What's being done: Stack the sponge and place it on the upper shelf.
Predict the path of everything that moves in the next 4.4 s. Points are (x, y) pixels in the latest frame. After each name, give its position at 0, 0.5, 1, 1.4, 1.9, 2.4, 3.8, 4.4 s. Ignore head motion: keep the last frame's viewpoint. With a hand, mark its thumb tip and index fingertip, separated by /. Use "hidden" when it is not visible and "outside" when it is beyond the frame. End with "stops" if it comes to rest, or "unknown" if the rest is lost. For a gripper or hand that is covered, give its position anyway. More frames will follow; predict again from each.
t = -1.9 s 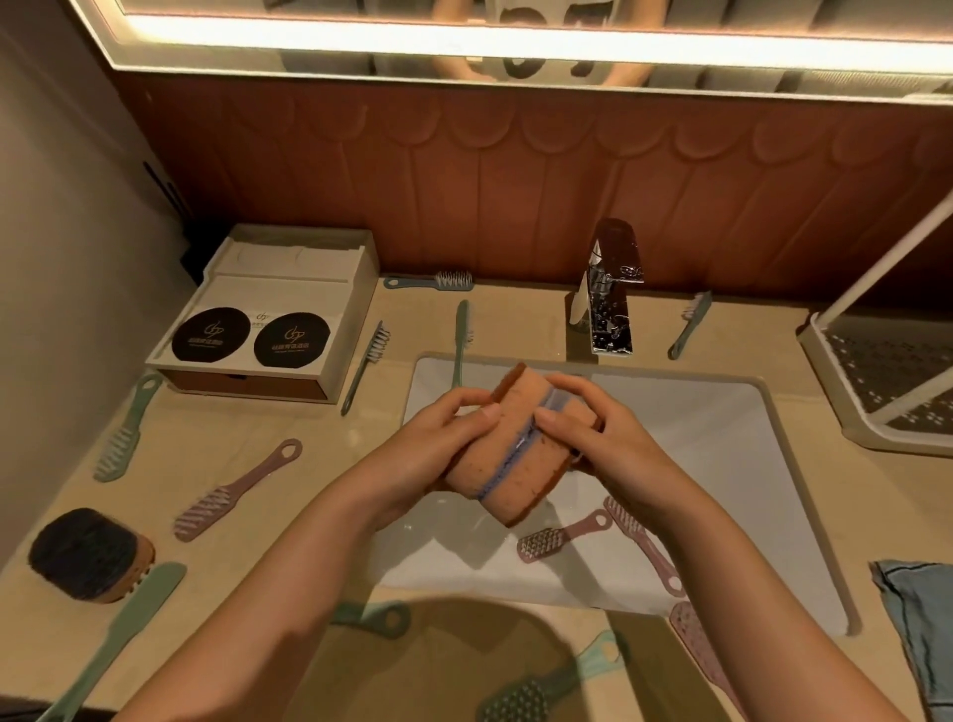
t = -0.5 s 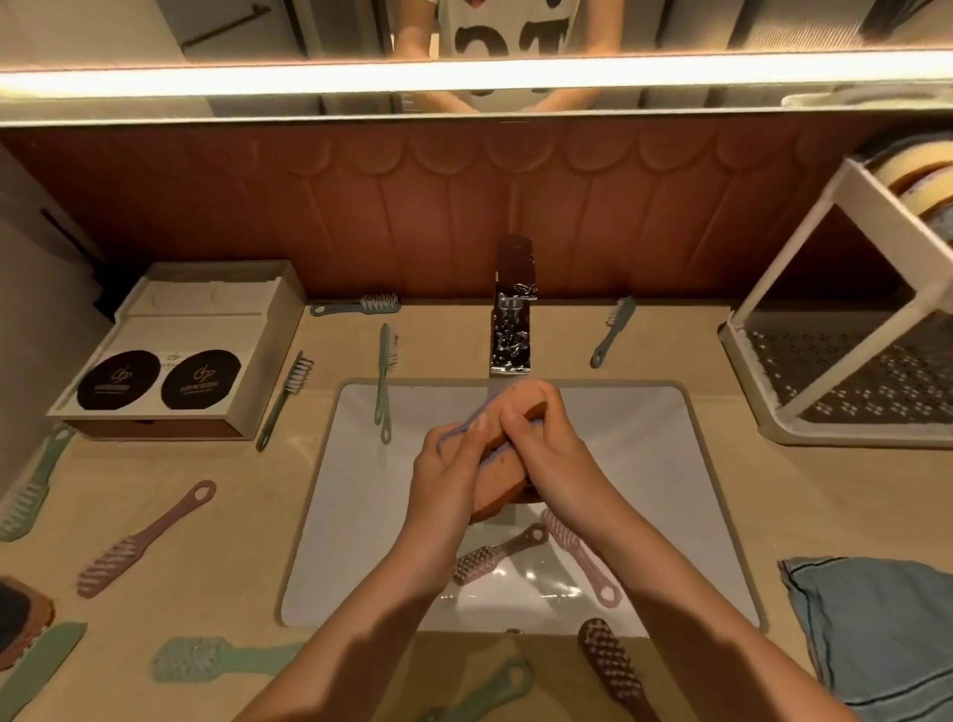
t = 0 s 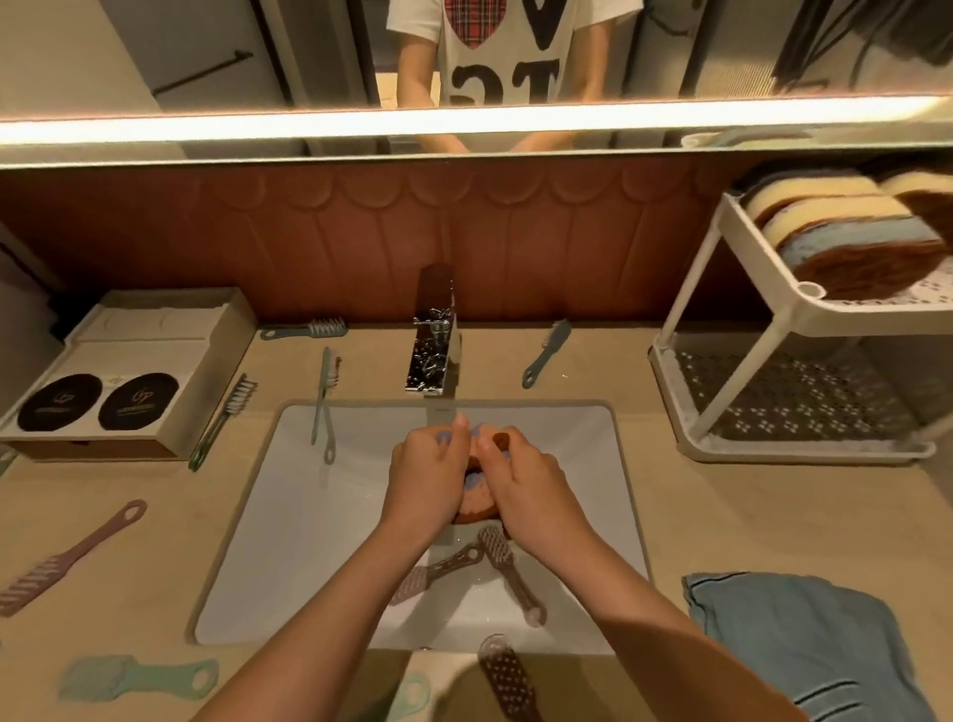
stack of two orange sponges: (475, 479) (575, 407) (818, 226) outside outside outside outside outside
left hand: (462, 413)/(460, 468) (559, 322)/(547, 383) (814, 138)/(761, 179) (862, 142)/(844, 161) (905, 235)/(844, 180) (904, 235)/(847, 180) (911, 233)/(851, 179) (913, 201)/(850, 156)
right hand: (480, 431)/(474, 445) (588, 349)/(562, 352) (893, 165)/(864, 127) outside outside outside (943, 215)/outside outside

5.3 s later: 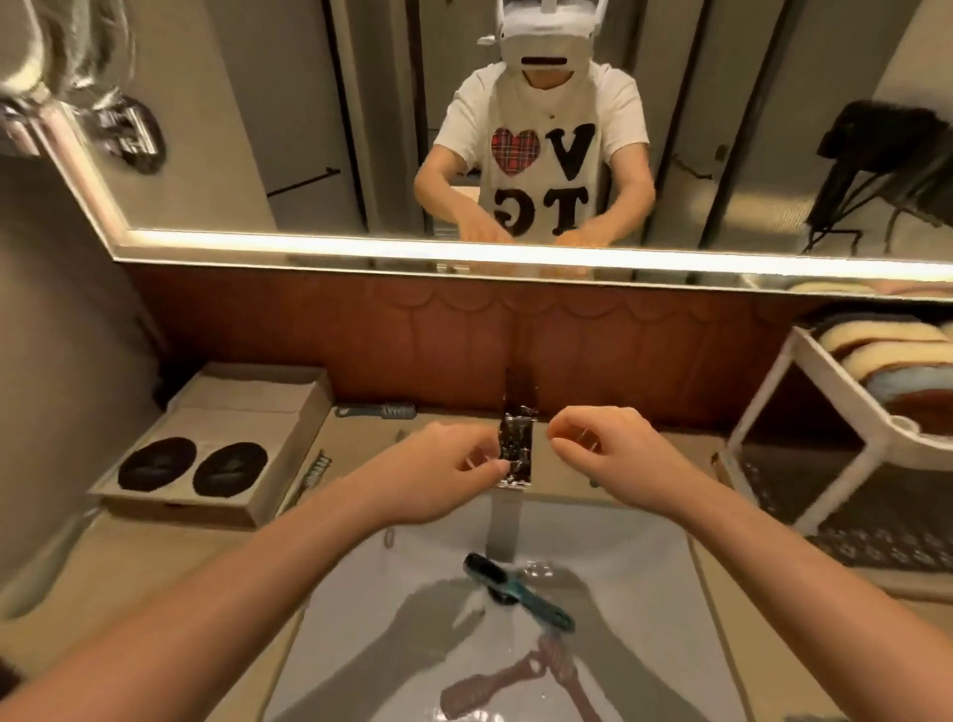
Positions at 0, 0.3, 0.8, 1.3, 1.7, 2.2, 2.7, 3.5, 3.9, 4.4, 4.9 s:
orange sponge with dark gray pad: hidden outside outside outside outside (90, 593) (281, 543) (681, 531) (899, 477) outside outside
left hand: (513, 460)/(506, 461) (297, 550)/(299, 545) outside outside (65, 614)/(79, 567) (185, 589)/(200, 539) (334, 524)/(342, 531) (655, 502)/(642, 515) (798, 442)/(744, 441) outside/(948, 353) outside/(928, 365)
right hand: (549, 435)/(543, 442) (382, 527)/(378, 531) (252, 654)/(251, 657) (253, 645)/(254, 640) (192, 603)/(190, 595) (191, 579)/(212, 533) (323, 539)/(339, 516) (640, 515)/(638, 511) (813, 459)/(806, 412) outside outside

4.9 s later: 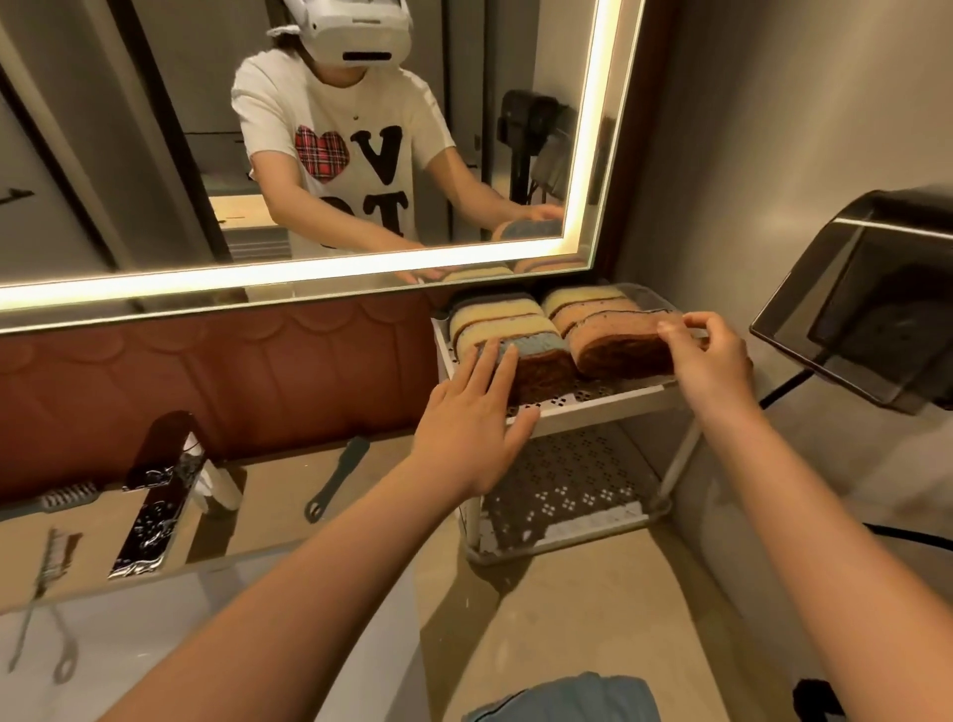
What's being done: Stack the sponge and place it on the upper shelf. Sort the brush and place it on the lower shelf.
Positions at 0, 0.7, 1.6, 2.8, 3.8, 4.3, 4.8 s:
orange sponge with dark gray pad: (625, 345) (623, 369) (641, 348) stops
pink brush: hidden hidden hidden outside outside (533, 600) (519, 532)
light green brush: hidden hidden hidden outside outside (298, 699) (380, 677)
left hand: (535, 401)/(512, 337) (536, 403)/(514, 341) (459, 405)/(462, 402) outside outside outside/(282, 719) (360, 706)/(355, 692)
right hand: (662, 314)/(666, 316) (646, 335)/(666, 335) (521, 357)/(522, 359) outside outside (507, 596)/(506, 565) (501, 531)/(498, 526)

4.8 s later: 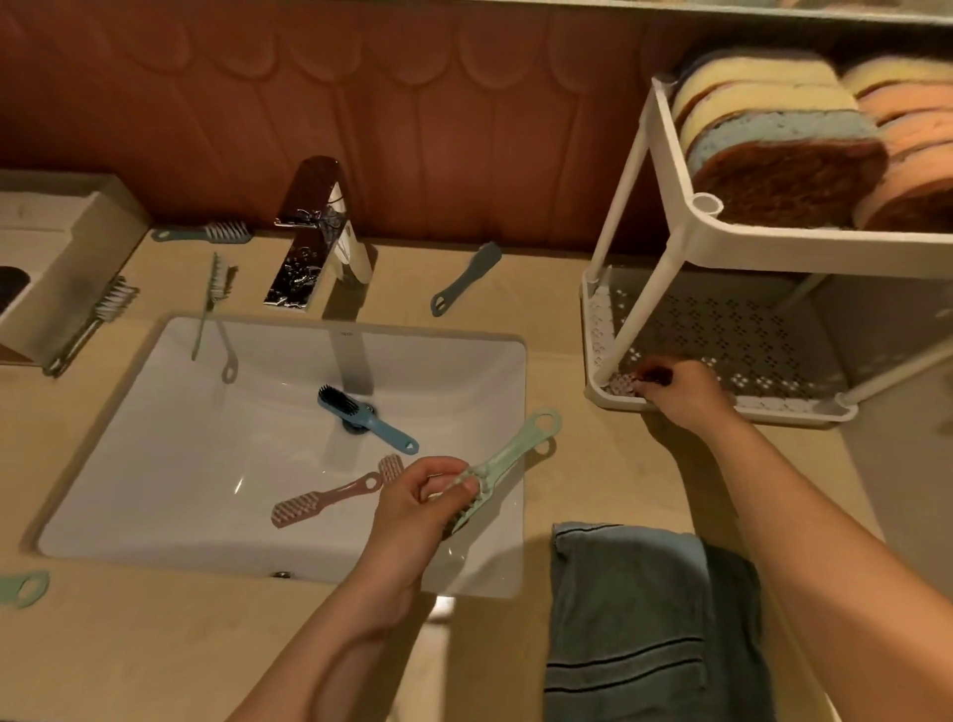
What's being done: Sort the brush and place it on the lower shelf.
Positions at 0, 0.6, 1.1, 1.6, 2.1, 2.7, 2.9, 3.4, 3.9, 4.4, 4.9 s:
light green brush: (499, 466) (558, 439) (659, 417) (668, 370) (645, 372) (665, 369) stops
pink brush: (392, 470) (392, 470) (392, 470) (392, 470) (392, 470) (392, 470) (392, 470) (393, 497) (380, 482) (341, 469) (435, 431)
pink brush: (326, 499) (326, 499) (326, 499) (326, 499) (326, 499) (326, 499) (326, 499) (325, 496) (326, 503) (277, 482) (346, 456)
left hand: (476, 483)/(472, 470) (533, 440)/(541, 427) (598, 375)/(590, 352) (649, 321)/(639, 295) (649, 325)/(641, 306) (441, 449)/(442, 438) (352, 475)/(349, 470) (274, 503)/(265, 489) (293, 509)/(284, 488) (269, 469)/(258, 460) (317, 413)/(321, 417)
right hand: (636, 380)/(631, 374) (609, 406)/(603, 377) (662, 412)/(656, 392) (692, 367)/(683, 354) (661, 371)/(655, 352) (482, 441)/(477, 422) (418, 476)/(427, 464) (380, 477)/(404, 477) (380, 472)/(396, 478) (353, 445)/(362, 444) (445, 437)/(444, 420)

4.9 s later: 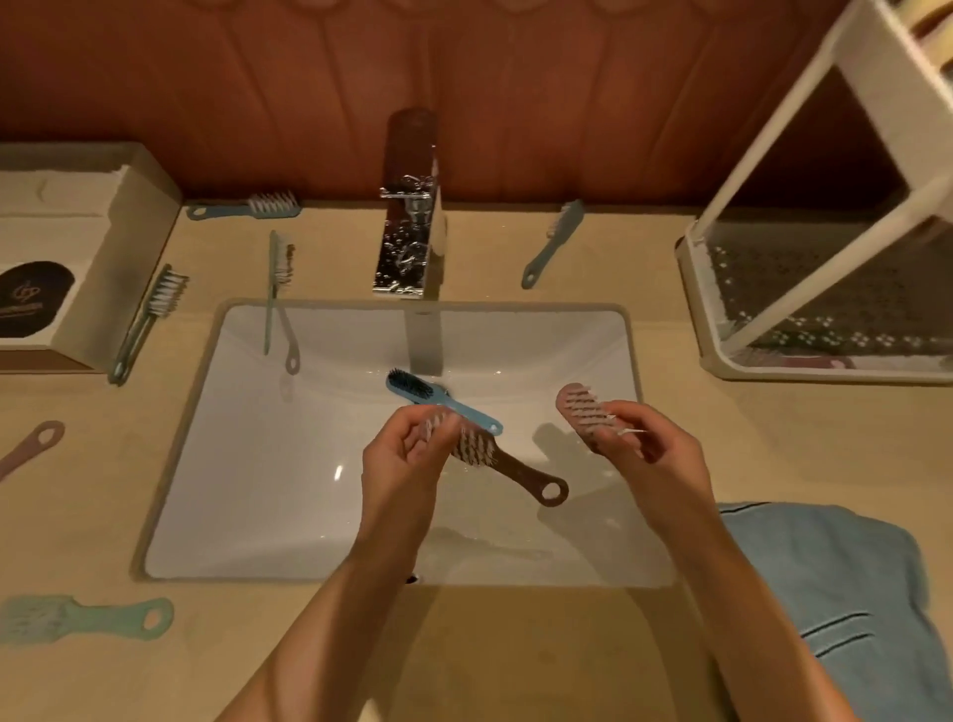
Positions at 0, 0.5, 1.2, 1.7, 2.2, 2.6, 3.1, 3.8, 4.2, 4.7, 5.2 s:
pink brush: (599, 426) (820, 377) (756, 310) (790, 311) stops
pink brush: (497, 459) (708, 426) (700, 423) (787, 413) (876, 386) (827, 297) (768, 282) (780, 289) stops
left hand: (461, 414)/(461, 417) (609, 405)/(606, 407) (600, 412)/(609, 414) (701, 390)/(705, 396) (788, 331)/(763, 315) (816, 297)/(789, 285) (823, 296)/(784, 296) (752, 330)/(749, 321) (543, 432)/(543, 440) (372, 405)/(375, 413) (292, 318)/(269, 333)
right hand: (595, 429)/(594, 411) (824, 377)/(820, 354) (752, 307)/(738, 298) (792, 353)/(770, 334) (847, 380)/(843, 360) (832, 297)/(822, 285) (768, 265)/(760, 259) (786, 342)/(774, 335) (617, 411)/(599, 407) (507, 303)/(524, 255) (526, 278)/(540, 274)

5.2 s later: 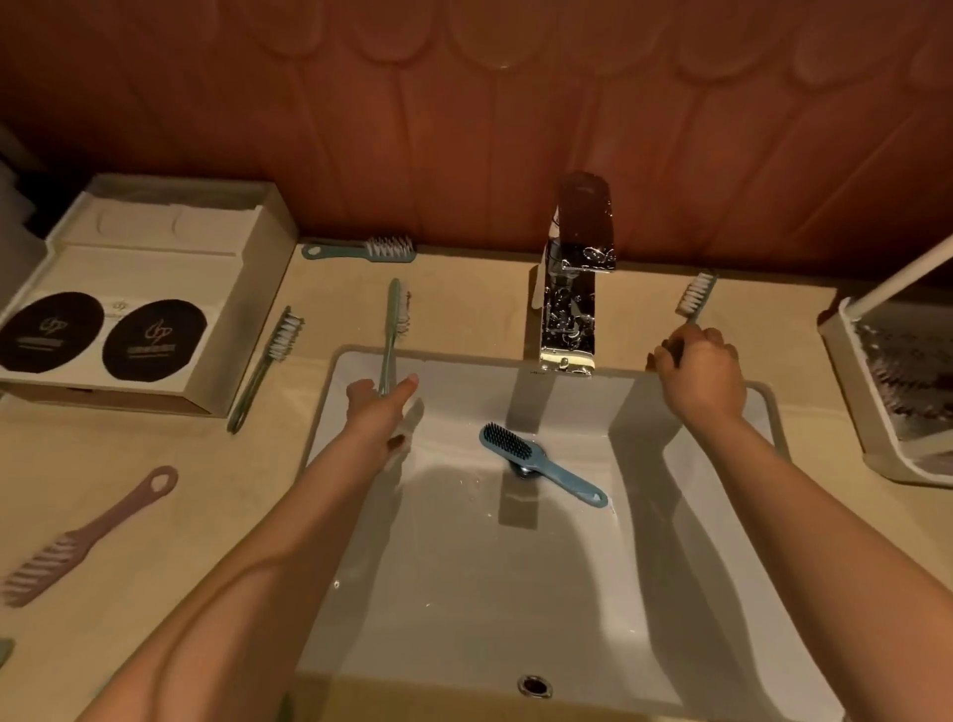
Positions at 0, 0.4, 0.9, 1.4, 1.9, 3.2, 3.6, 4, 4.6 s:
gray-blue brush with white bristles: (689, 313) (687, 356) (653, 509) (712, 599) (820, 576) hidden hidden outside outside
light green brush: (392, 335) (405, 353) (460, 501) (628, 543) (763, 535) (836, 434) (857, 439) (946, 511) outside
left hand: (413, 371)/(378, 381) (421, 382)/(428, 379) (447, 514)/(483, 527) (650, 577)/(662, 592) (800, 580)/(789, 578) (814, 455)/(837, 451) (830, 462)/(857, 456) (910, 536)/(944, 533) outside
right hand: (665, 348)/(677, 343) (704, 384)/(697, 361) (710, 553)/(688, 537) (794, 613)/(779, 628) (893, 611)/(848, 573) unknown

